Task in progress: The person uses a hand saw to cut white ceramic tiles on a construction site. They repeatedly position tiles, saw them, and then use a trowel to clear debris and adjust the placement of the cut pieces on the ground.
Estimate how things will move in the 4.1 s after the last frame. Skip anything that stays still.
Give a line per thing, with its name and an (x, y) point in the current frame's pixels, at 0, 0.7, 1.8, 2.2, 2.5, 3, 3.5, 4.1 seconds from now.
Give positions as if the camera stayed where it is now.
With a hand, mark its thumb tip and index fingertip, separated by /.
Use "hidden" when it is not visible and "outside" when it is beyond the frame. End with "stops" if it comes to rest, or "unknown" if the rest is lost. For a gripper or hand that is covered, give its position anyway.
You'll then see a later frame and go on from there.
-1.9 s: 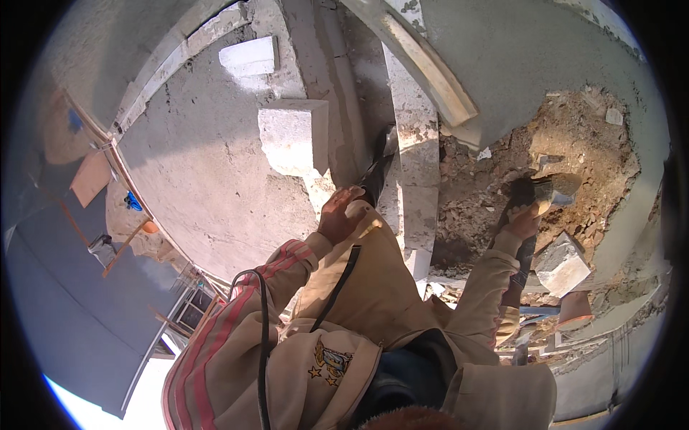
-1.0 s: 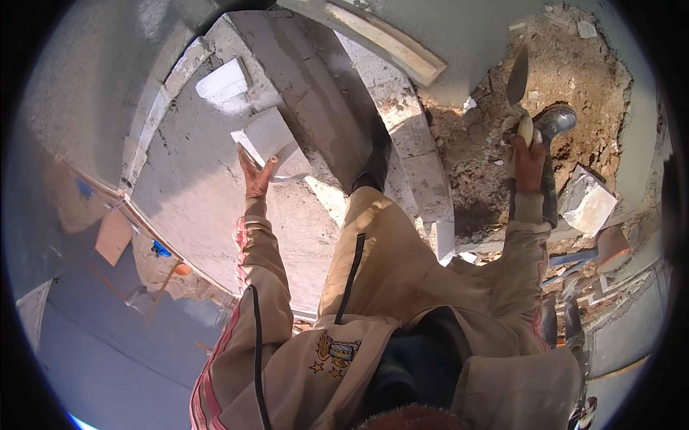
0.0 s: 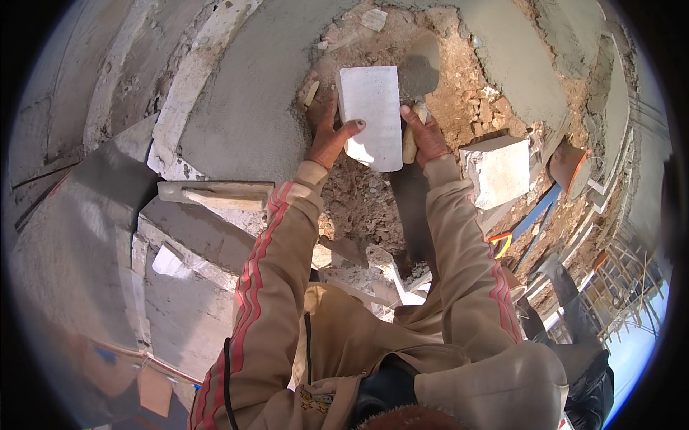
white block: (370, 116) (342, 88) (352, 93) stops
pointed trowel with wooden handle: (416, 97) (372, 74) (407, 79) (429, 85) (402, 80) (420, 94) (451, 146) (463, 140)
left hand: (363, 126)/(336, 93) (340, 106)/(318, 88) (356, 75)/(349, 55) (358, 73)/(350, 54) (355, 77)/(348, 57) (364, 79)/(352, 55) (342, 96)/(368, 81) (327, 104)/(369, 85)
right hand: (401, 108)/(400, 107) (359, 87)/(362, 93) (408, 102)/(420, 106) (431, 107)/(436, 99) (409, 106)/(410, 98) (411, 123)/(420, 126) (433, 176)/(430, 177) (441, 165)/(443, 167)

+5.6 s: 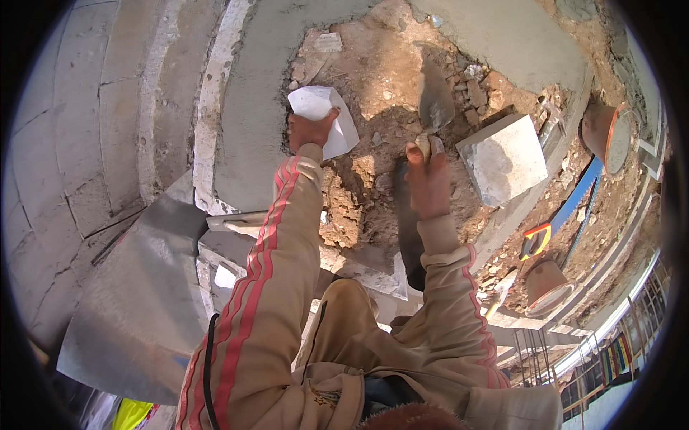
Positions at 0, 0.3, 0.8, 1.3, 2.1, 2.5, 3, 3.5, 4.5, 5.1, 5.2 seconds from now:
white block: (324, 118) (328, 115) (324, 114) (327, 112) (330, 110) (330, 111) (328, 109) (327, 105) (342, 107) (326, 110) (327, 109)
pointed trowel with wooden handle: (433, 113) (430, 112) (399, 129) (389, 148) (387, 151) (389, 153) (394, 163) (395, 167) (401, 150) stops
left hand: (340, 114)/(294, 117) (344, 109)/(297, 117) (339, 110)/(300, 114) (328, 99)/(306, 111) (335, 99)/(308, 110) (329, 98)/(307, 110) (328, 97)/(305, 108) (348, 105)/(295, 99) (361, 116)/(312, 101) (347, 110)/(295, 101) (347, 111)/(295, 100)
right hand: (408, 147)/(418, 153) (406, 148)/(414, 155) (391, 171)/(403, 174) (384, 184)/(395, 175) (382, 187)/(396, 178) (380, 187)/(400, 180) (389, 197)/(404, 186) (389, 202)/(404, 189) (397, 189)/(407, 172) (390, 189)/(405, 179) (391, 188)/(406, 177)

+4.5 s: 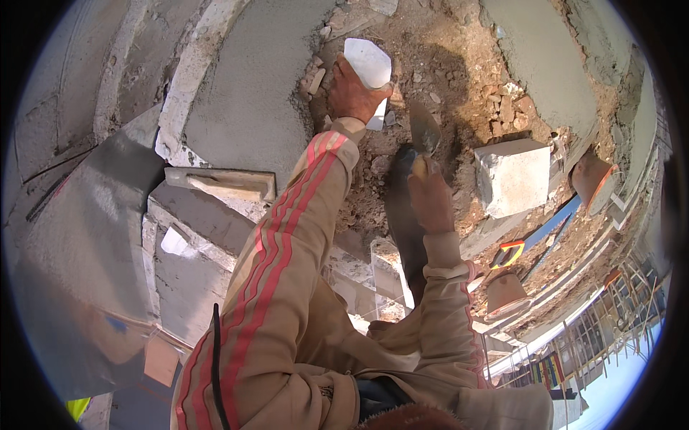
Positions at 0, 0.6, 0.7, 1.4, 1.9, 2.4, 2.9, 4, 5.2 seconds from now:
white block: (369, 73) (347, 70) (348, 70) (352, 70) (345, 107) (273, 229) (230, 273) (283, 249) (242, 254)
pointed trowel with wooden handle: (423, 138) (418, 138) (421, 139) (428, 137) (436, 138) (424, 147) (407, 149) stops
hand saw with orange handle: (537, 234) (537, 234) (537, 234) (537, 234) (537, 234) (537, 234) (537, 234) (529, 221) (545, 284)
left hand: (386, 89)/(336, 55) (370, 77)/(314, 50) (370, 79)/(314, 48) (372, 81)/(320, 51) (310, 99)/(312, 86) (234, 231)/(254, 216) (210, 284)/(217, 271) (257, 257)/(254, 239) (225, 274)/(232, 260)
right hand: (414, 178)/(425, 162) (407, 176)/(420, 168) (410, 175)/(423, 167) (414, 170)/(428, 167) (424, 174)/(437, 163) (437, 165)/(443, 160) (336, 195)/(337, 178) (494, 237)/(505, 234) (502, 338)/(504, 333)

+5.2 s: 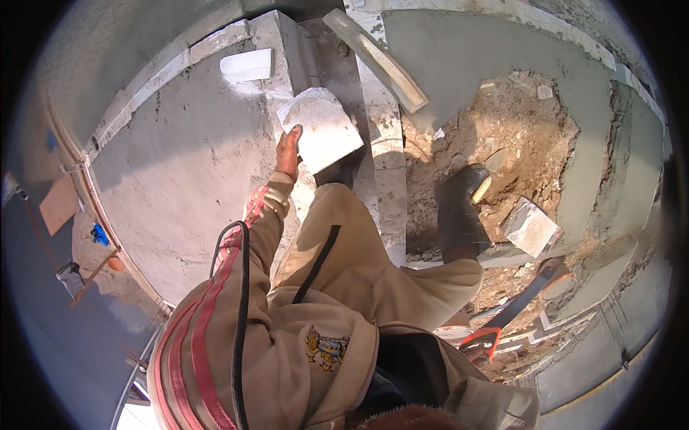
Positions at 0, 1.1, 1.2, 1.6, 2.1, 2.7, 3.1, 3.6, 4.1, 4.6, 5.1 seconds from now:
white block: (321, 129) (368, 123) (369, 124) (366, 122) (368, 120) (370, 123) (374, 122) (375, 120) (373, 121) (370, 125) (366, 123)
hand saw with orange handle: (509, 313) (413, 178) (421, 181) (381, 126) (368, 115) (372, 121) (371, 112) (376, 117) (369, 109) (387, 135) (402, 157)
left hand: (292, 130)/(294, 127) (343, 120)/(342, 123) (344, 120)/(341, 123) (353, 117)/(340, 120) (351, 117)/(341, 117) (352, 118)/(339, 121) (356, 116)/(343, 117) (352, 116)/(341, 118) (353, 118)/(341, 119) (347, 118)/(340, 121) (342, 115)/(340, 115)
right hand: (478, 334)/(474, 335) (419, 242)/(427, 232) (425, 253)/(434, 246) (385, 183)/(398, 177) (373, 165)/(383, 162) (374, 170)/(381, 165) (378, 162)/(385, 157) (377, 164)/(385, 161) (376, 159)/(386, 153) (394, 188)/(399, 187) (404, 216)/(410, 214)

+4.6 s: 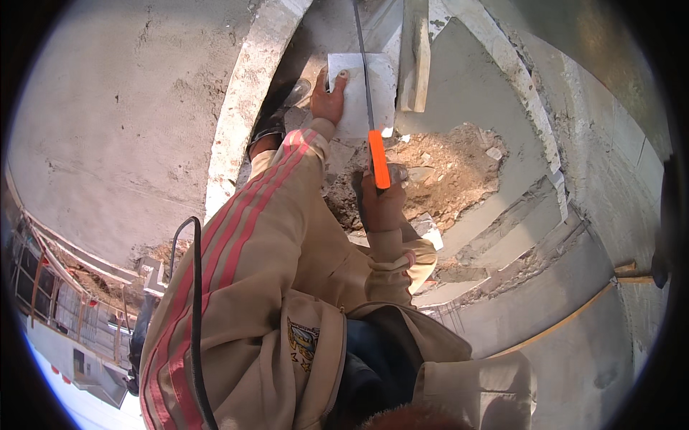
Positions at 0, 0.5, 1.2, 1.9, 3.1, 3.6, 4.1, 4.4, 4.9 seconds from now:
white block: (360, 95) (359, 92) (370, 70) (368, 71) (363, 70) (362, 71) (358, 69) stops
hand saw with orange handle: (370, 116) (368, 142) (380, 83) (378, 175) (370, 91) (373, 106) (367, 130) (369, 93) (371, 101)
left hand: (345, 74)/(328, 68) (343, 69)/(335, 64) (352, 49)/(331, 45) (347, 47)/(336, 46) (344, 44)/(332, 43) (336, 44)/(329, 46) (337, 41)/(332, 44) (331, 39)/(329, 45) (325, 40)/(331, 49)
right hand: (370, 184)/(375, 185) (365, 214)/(371, 214) (376, 144)/(386, 139) (371, 221)/(379, 221) (361, 161)/(371, 155) (362, 173)/(372, 169) (358, 206)/(375, 188) (358, 168)/(374, 155) (365, 176)/(377, 164)

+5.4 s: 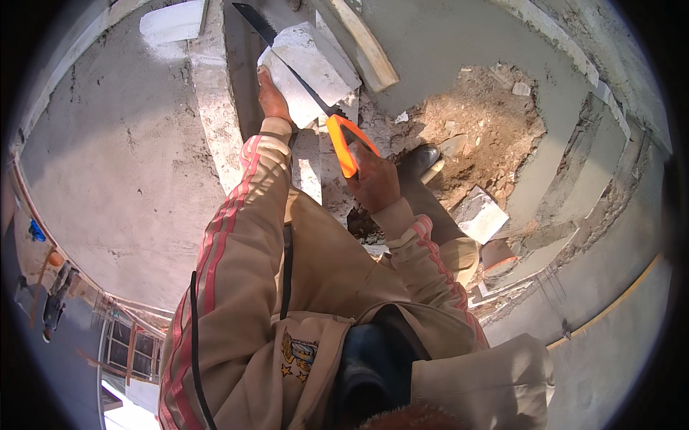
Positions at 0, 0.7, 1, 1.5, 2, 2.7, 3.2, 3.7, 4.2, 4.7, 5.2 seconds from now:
white block: (309, 75) (304, 71) (300, 73) (298, 73) (301, 72) (296, 83) (284, 82) (269, 78) (285, 69) (298, 78) (386, 95)
hand saw with orange handle: (320, 103) (357, 150) (331, 116) (347, 129) (359, 139) (354, 174) (348, 206) (335, 202) (345, 216) (341, 215) (433, 268)
left hand: (261, 67)/(279, 70) (254, 71)/(276, 70) (250, 72)/(273, 69) (250, 71)/(274, 65) (252, 66)/(279, 59) (248, 69)/(264, 72) (236, 58)/(265, 59) (215, 63)/(238, 59) (231, 62)/(247, 60) (245, 66)/(262, 58) (385, 103)/(385, 42)
right hand: (352, 178)/(356, 155) (386, 221)/(390, 207) (368, 198)/(372, 175) (380, 201)/(385, 184) (386, 213)/(394, 204) (374, 246)/(380, 233) (367, 270)/(377, 261) (349, 260)/(359, 251) (368, 298)/(374, 286) (343, 290)/(353, 267) (405, 343)/(407, 326)

